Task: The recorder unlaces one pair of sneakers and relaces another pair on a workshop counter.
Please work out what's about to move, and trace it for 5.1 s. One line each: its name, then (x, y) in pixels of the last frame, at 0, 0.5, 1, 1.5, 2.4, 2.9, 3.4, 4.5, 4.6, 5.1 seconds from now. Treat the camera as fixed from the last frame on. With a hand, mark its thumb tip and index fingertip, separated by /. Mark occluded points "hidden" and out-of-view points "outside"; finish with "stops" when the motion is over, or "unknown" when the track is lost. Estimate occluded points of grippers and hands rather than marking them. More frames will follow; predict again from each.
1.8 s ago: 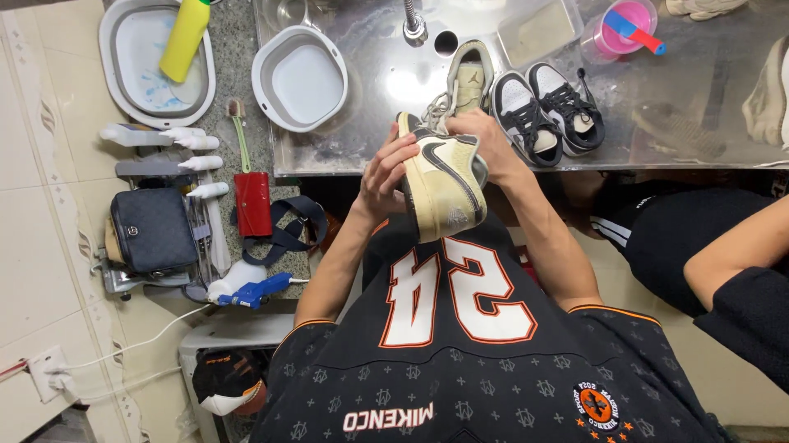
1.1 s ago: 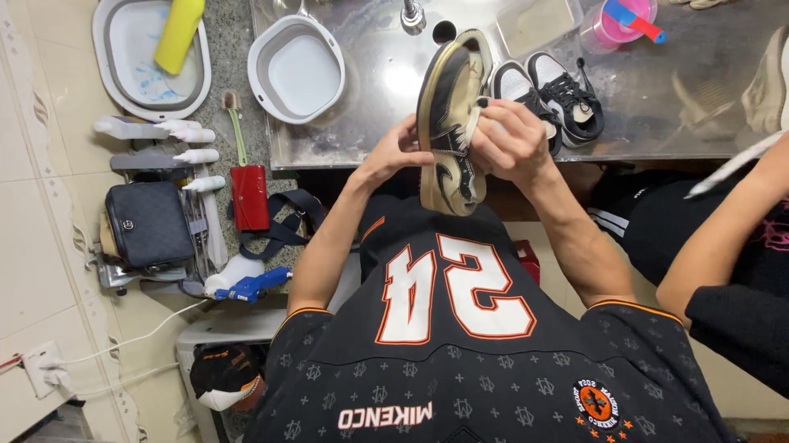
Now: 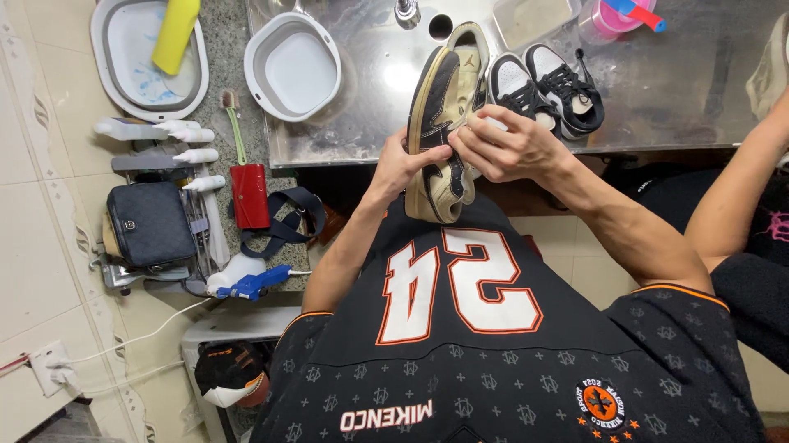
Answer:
cream and black sneaker: (436, 135) (441, 147) (440, 129) (454, 117) (466, 124) (449, 105) (428, 101) (403, 111) (397, 108) (419, 112)
off-white shoelace: (454, 133) (462, 156) (468, 143) (478, 133) (493, 136) (480, 118) (463, 106) (554, 72) (555, 59) (431, 108)
left hand: (447, 152)/(442, 133) (444, 163)/(439, 138) (446, 151)/(426, 111) (458, 146)/(436, 102) (472, 150)/(448, 104) (463, 138)/(421, 93) (444, 126)/(403, 90) (407, 120)/(384, 106) (396, 118)/(394, 110) (416, 134)/(419, 115)
right hand: (467, 137)/(455, 128) (469, 165)/(471, 154) (459, 153)/(485, 146) (474, 142)/(491, 149) (481, 147)/(507, 130) (478, 144)/(484, 136) (473, 123)/(484, 104) (642, 37)/(622, 70) (580, 38)/(580, 62) (447, 105)/(443, 94)

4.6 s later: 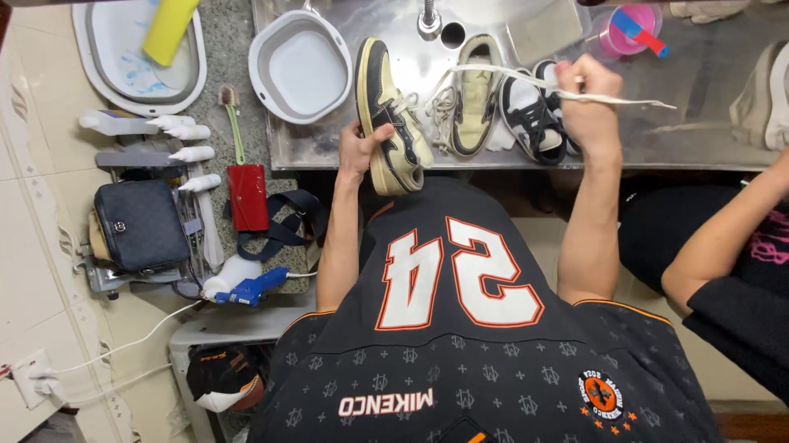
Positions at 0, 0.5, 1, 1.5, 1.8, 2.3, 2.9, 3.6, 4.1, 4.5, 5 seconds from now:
cream and black sneaker: (390, 118) (412, 124) (413, 125) (419, 126) (420, 131) (442, 140) (448, 129) (440, 132) (433, 126) (435, 121) (405, 109)
off-white shoelace: (542, 84) (427, 122) (431, 123) (441, 128) (439, 131) (461, 141) (475, 140) (518, 128) (481, 143) (472, 146) (497, 113)
left hand: (389, 128)/(386, 120) (409, 145)/(411, 127) (411, 153)/(413, 125) (424, 150)/(422, 131) (429, 148)/(427, 134) (447, 150)/(448, 132) (457, 149)/(434, 112) (448, 151)/(424, 119) (446, 147)/(415, 112) (452, 150)/(414, 107) (422, 123)/(386, 97)
right hand: (567, 67)/(565, 88) (442, 120)/(439, 109) (440, 126)/(440, 126) (446, 137)/(440, 125) (445, 139)/(441, 129) (465, 150)/(475, 145) (468, 142)/(488, 147) (591, 124)/(558, 142) (546, 142)/(542, 157) (471, 146)/(477, 140) (574, 109)/(564, 123)

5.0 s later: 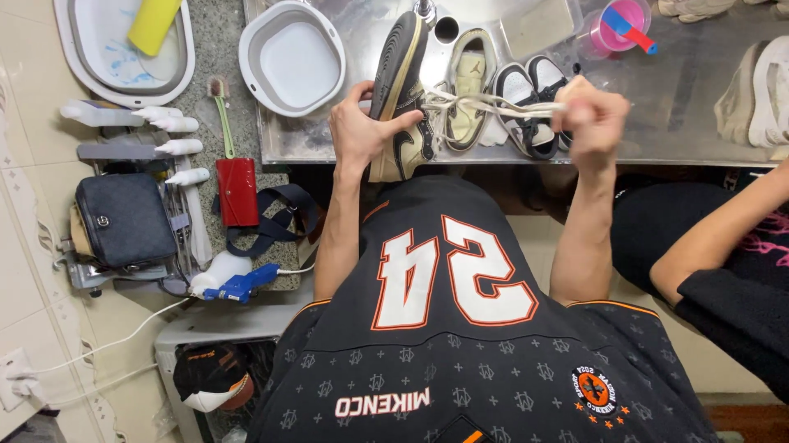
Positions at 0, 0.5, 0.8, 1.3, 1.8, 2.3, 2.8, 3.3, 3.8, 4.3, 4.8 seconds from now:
cream and black sneaker: (399, 101) (417, 116) (389, 112) (411, 119) (415, 127) (431, 119) (441, 123) (418, 127) (408, 127) (385, 143) (339, 145)
off-white shoelace: (493, 105) (443, 129) (476, 138) (435, 120) (438, 129) (466, 133) (489, 117) (500, 100) (497, 106) (482, 105) (481, 103)
left hand: (417, 115)/(380, 89) (430, 133)/(400, 103) (396, 123)/(379, 105) (420, 148)/(412, 108) (421, 150)/(411, 112) (442, 151)/(414, 103) (453, 143)/(418, 109) (427, 148)/(386, 114) (399, 136)/(396, 122) (365, 143)/(369, 154) (312, 136)/(352, 124)
right hand: (571, 101)/(560, 115) (449, 140)/(453, 146) (505, 128)/(522, 132) (435, 122)/(438, 117) (443, 130)/(444, 120) (460, 135)/(474, 135) (522, 75)/(519, 82) (532, 74)/(552, 82) (539, 45)/(564, 56) (534, 66)/(554, 62) (552, 77)/(576, 80)

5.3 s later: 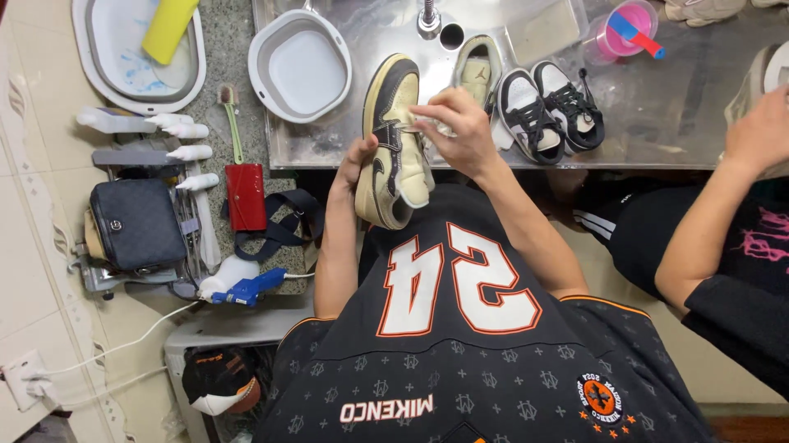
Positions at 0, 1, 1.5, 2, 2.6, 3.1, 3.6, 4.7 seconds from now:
cream and black sneaker: (393, 141) (424, 160) (424, 148) (431, 145) (429, 150) (385, 153) (361, 158) (394, 150)
off-white shoelace: (417, 124) (450, 151) (471, 154) (479, 137) (494, 104) (494, 115) (502, 112) (491, 119)
left hand: (374, 128)/(402, 128) (420, 161)/(423, 143) (430, 166)/(405, 125) (437, 164)/(405, 129) (419, 158)/(415, 131) (382, 154)/(376, 138) (356, 151)/(358, 146) (385, 137)/(397, 149)
right hand: (417, 124)/(415, 106) (451, 160)/(463, 152) (477, 153)/(484, 146) (490, 100)/(517, 117) (509, 62)/(528, 64) (525, 96)/(557, 99) (567, 86)/(596, 83) (423, 136)/(427, 136)

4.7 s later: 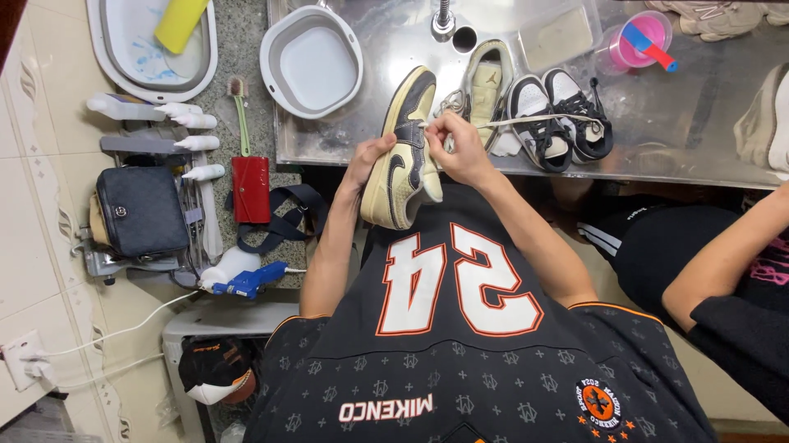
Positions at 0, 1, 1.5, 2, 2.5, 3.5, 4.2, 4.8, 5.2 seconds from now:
cream and black sneaker: (402, 150) (352, 140) (403, 136) (364, 137) (410, 125) (394, 94) stops
off-white shoelace: (499, 122) (546, 105) (406, 112) (581, 79) (499, 113) (434, 113) (407, 131) (446, 115) (446, 115)
left hand: (392, 138)/(404, 150) (332, 128)/(358, 124) (385, 128)/(412, 126) (342, 127)/(383, 119) (388, 114)/(403, 121) (409, 140)/(398, 117) (373, 112)/(383, 113) (432, 142)/(432, 123) (438, 138)/(432, 121)
right hand: (431, 137)/(435, 136) (785, 50)/(769, 64) (419, 119)/(429, 116) (546, 85)/(554, 91) (432, 146)/(439, 159) (375, 113)/(378, 132) (417, 130)/(421, 112) (646, 58)/(677, 46) (647, 56)/(655, 56)

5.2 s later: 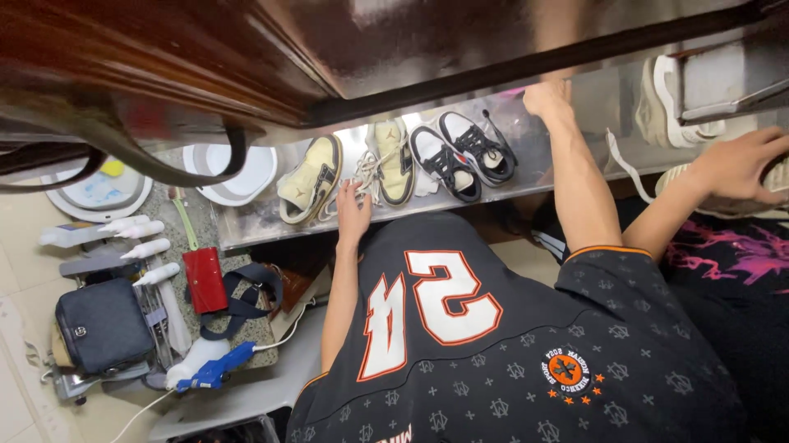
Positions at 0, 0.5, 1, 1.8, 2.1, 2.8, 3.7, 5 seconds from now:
off-white shoelace: (367, 172) (367, 172) (367, 172) (367, 172) (367, 172) (367, 172) (367, 136) (380, 130)
off-white shoelace: (367, 165) (367, 165) (367, 165) (367, 165) (367, 165) (367, 165) (351, 149) (378, 138)
blue and red brush: (523, 77) (520, 68) (374, 99) (304, 93) stops
left hand: (369, 194)/(360, 180) (365, 190)/(356, 178) (359, 200)/(351, 188) (337, 213)/(332, 205) (345, 207)/(341, 197) (347, 197)/(343, 187) (344, 148)/(347, 138) (364, 184)/(359, 171)
right hand: (530, 84)/(537, 83) (517, 82)/(525, 79) (389, 115)/(392, 105) (378, 89)/(382, 59) (493, 96)/(499, 77) (476, 56)/(476, 64) (410, 142)/(418, 112) (391, 139)/(373, 128)

